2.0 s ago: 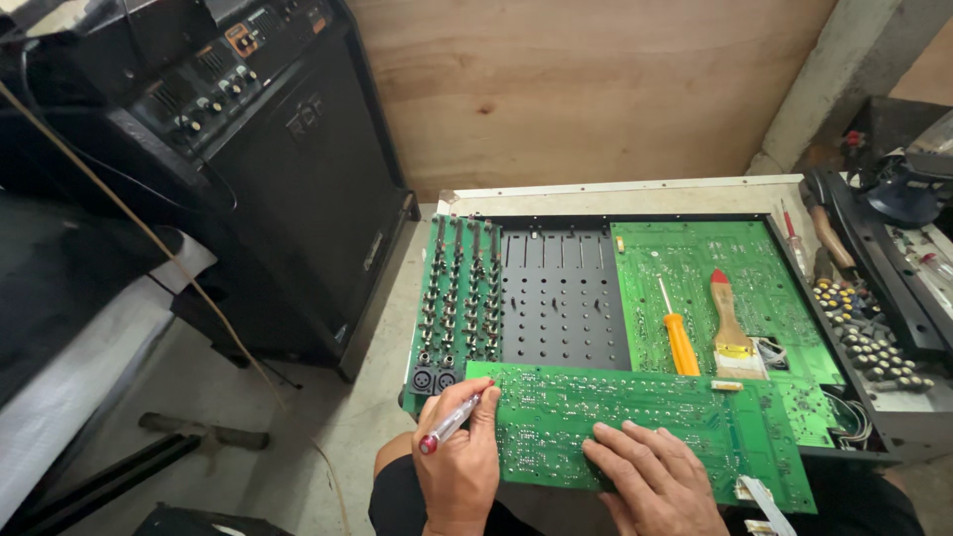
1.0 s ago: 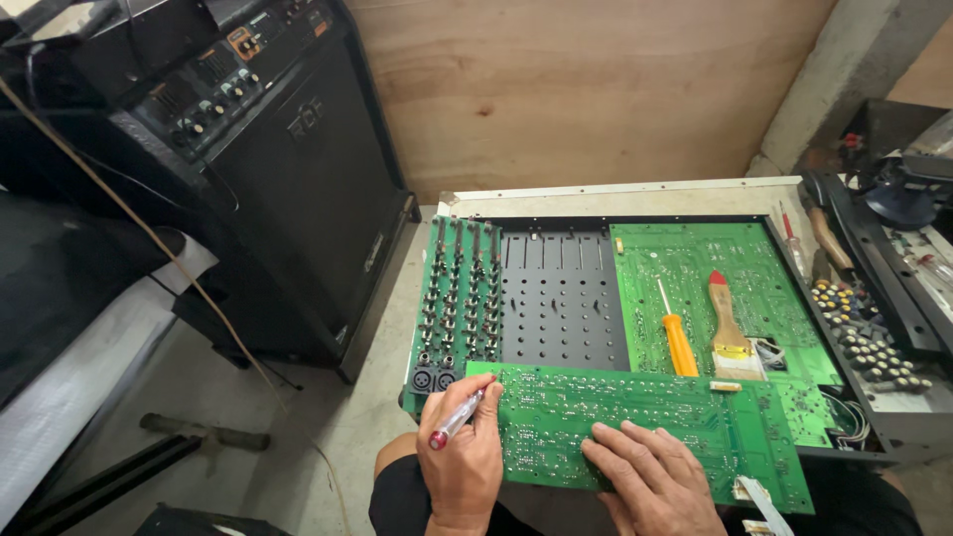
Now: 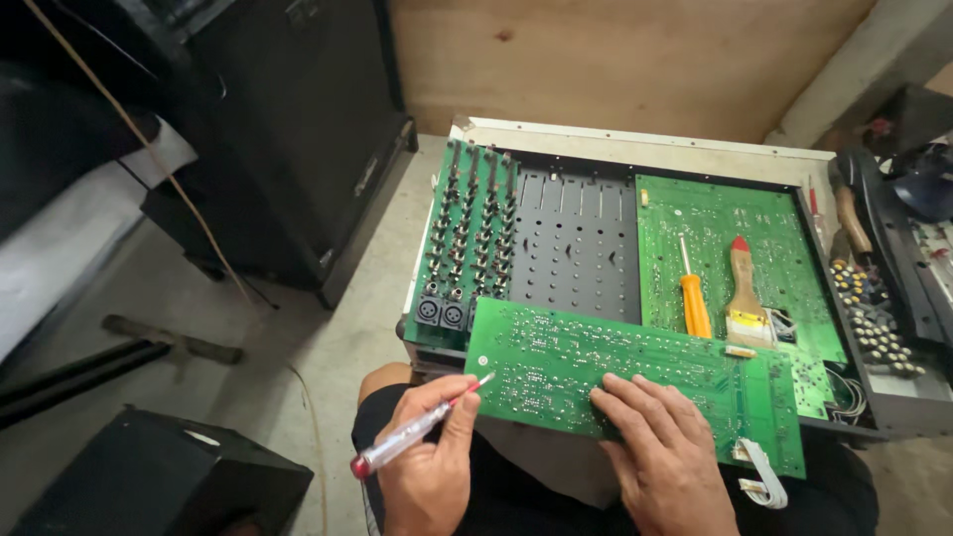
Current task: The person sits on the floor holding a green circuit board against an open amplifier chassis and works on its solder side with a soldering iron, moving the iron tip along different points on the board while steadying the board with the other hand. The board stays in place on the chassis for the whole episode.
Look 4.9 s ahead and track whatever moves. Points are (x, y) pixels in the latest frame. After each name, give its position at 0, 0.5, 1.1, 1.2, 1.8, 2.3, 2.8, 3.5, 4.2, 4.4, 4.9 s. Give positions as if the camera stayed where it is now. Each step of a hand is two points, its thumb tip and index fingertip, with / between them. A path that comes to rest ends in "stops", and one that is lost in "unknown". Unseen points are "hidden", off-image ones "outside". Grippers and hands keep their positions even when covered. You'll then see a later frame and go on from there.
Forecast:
clear screwdriver with red cap: (417, 429) (462, 446) (487, 487) (490, 489) (500, 493) (505, 491) (494, 493) (494, 492) (495, 495) (492, 494) (477, 480)
left hand: (471, 393)/(464, 383) (517, 419)/(501, 412) (523, 436)/(504, 431) (525, 437)/(507, 431) (526, 445)/(508, 436) (529, 441)/(510, 432) (523, 446)/(505, 438) (520, 443)/(506, 433) (524, 439)/(507, 431) (523, 443)/(508, 434) (517, 431)/(500, 421)

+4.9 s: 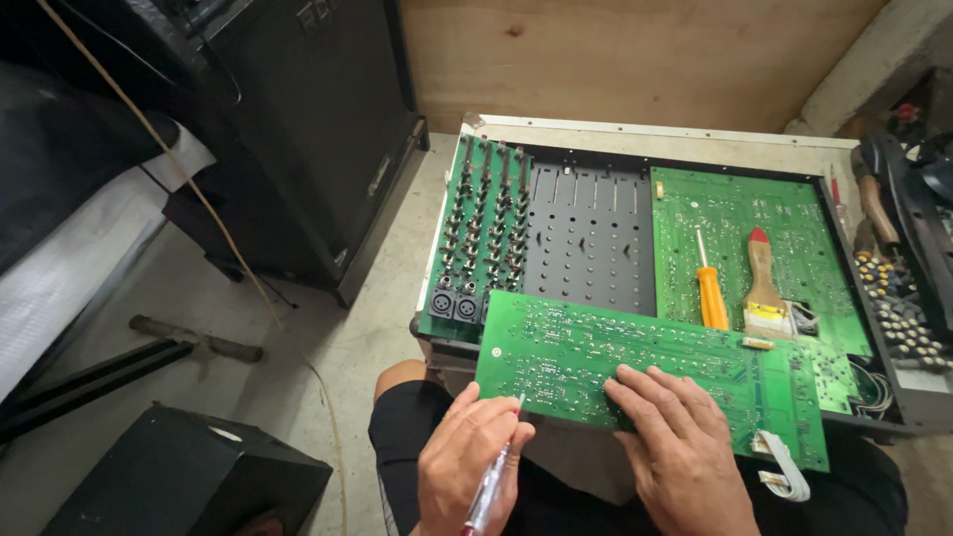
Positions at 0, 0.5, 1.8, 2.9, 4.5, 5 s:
clear screwdriver with red cap: (493, 476) (499, 475) (446, 421) (440, 417) (494, 470) (491, 467)
left hand: (532, 428)/(515, 417) (535, 428)/(521, 420) (504, 399)/(495, 390) (500, 398)/(495, 399) (522, 423)/(511, 410) (502, 428)/(499, 406)

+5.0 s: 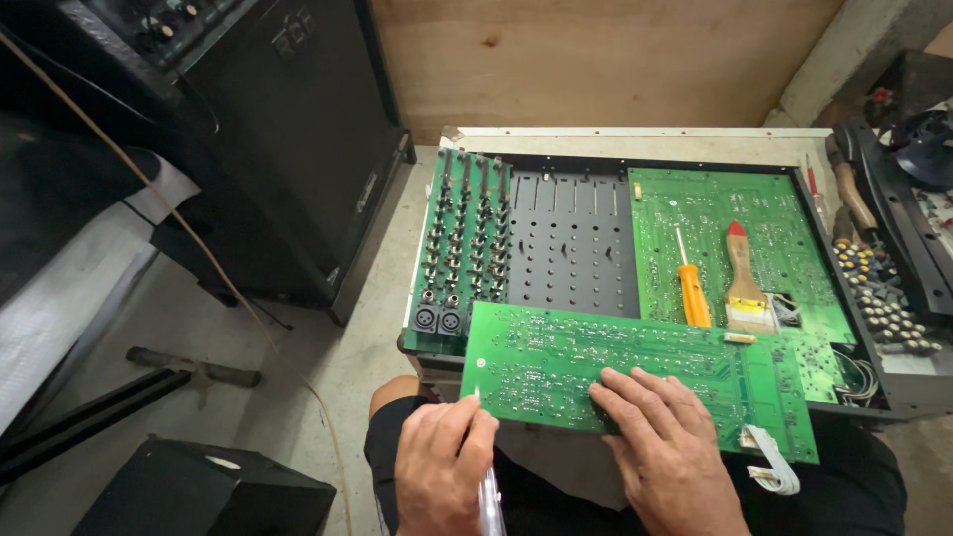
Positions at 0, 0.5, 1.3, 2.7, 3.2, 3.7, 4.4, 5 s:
clear screwdriver with red cap: (487, 479) (492, 471) (466, 441) (464, 449) (478, 461) (460, 437) (494, 471) (456, 451)
left hand: (496, 439)/(492, 417) (523, 424)/(505, 417) (514, 408)/(496, 402) (510, 411)/(494, 405) (516, 415)/(498, 406) (508, 406)/(491, 401) (521, 418)/(503, 411) (502, 413)/(484, 403)

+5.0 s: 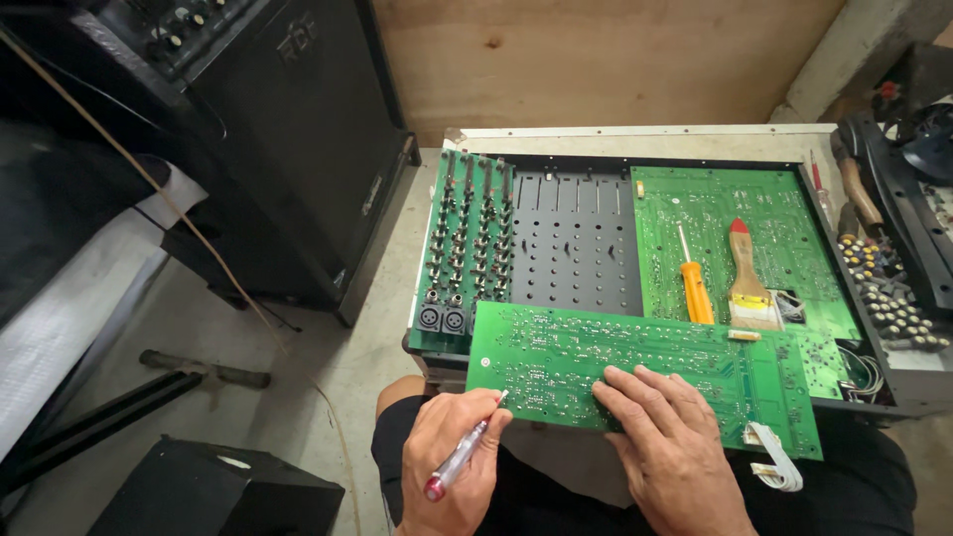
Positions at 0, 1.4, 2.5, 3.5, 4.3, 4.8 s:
clear screwdriver with red cap: (462, 450) (472, 464) (461, 441) (484, 452) (510, 444) (463, 438)
left hand: (507, 412)/(489, 401) (514, 411)/(489, 401) (505, 396)/(486, 386) (523, 411)/(505, 404) (538, 408)/(522, 403) (512, 395)/(497, 388)
right hand: (613, 439)/(602, 386) (610, 439)/(600, 387) (610, 438)/(601, 385) (622, 438)/(610, 385) (644, 424)/(631, 379) (626, 435)/(613, 384)

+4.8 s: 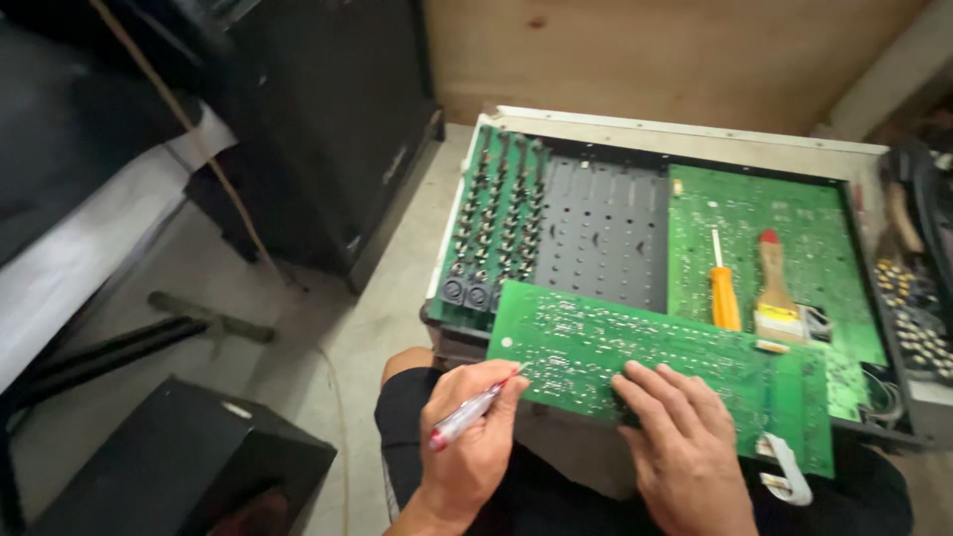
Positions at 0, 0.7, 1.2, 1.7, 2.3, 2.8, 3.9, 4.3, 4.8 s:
clear screwdriver with red cap: (469, 412) (484, 398) (492, 399) (476, 412) (497, 418) (482, 394) (470, 395) (470, 400) (484, 408)
right hand: (626, 431)/(621, 380) (620, 432)/(616, 379) (616, 432)/(611, 379) (612, 431)/(610, 379) (611, 430)/(608, 379) (612, 435)/(609, 382) (553, 421)/(554, 356) stops

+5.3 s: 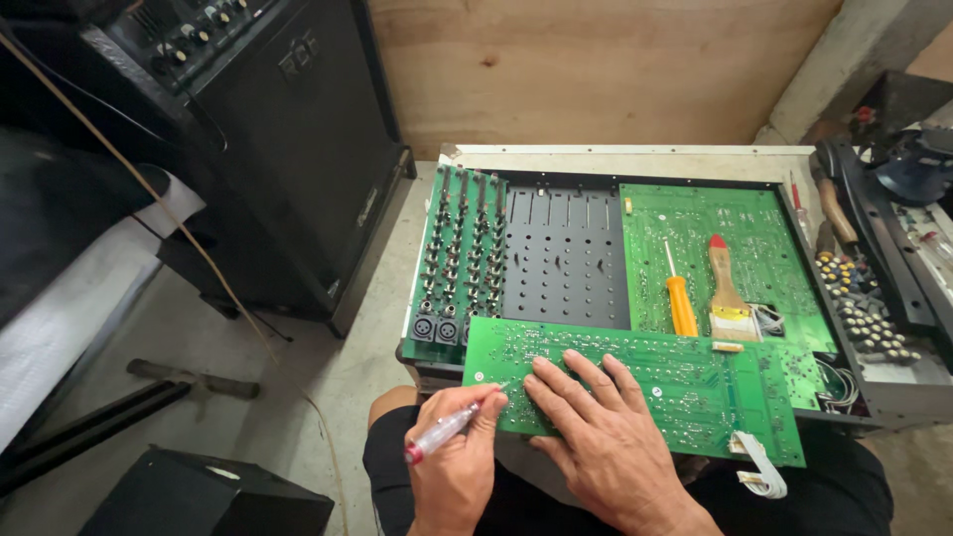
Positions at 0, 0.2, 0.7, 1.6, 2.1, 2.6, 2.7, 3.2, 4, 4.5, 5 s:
clear screwdriver with red cap: (447, 429) (463, 450) (505, 463) (503, 466) (503, 460) (506, 467) (504, 466) (478, 440) (508, 470) (501, 464) (494, 452)
left hand: (503, 399)/(490, 389) (514, 415)/(498, 402) (528, 418)/(513, 403) (528, 421)/(511, 407) (528, 419)/(514, 403) (528, 419)/(513, 402) (527, 416)/(513, 400) (514, 397)/(497, 383) (530, 421)/(516, 408) (525, 418)/(515, 406) (522, 413)/(511, 403)

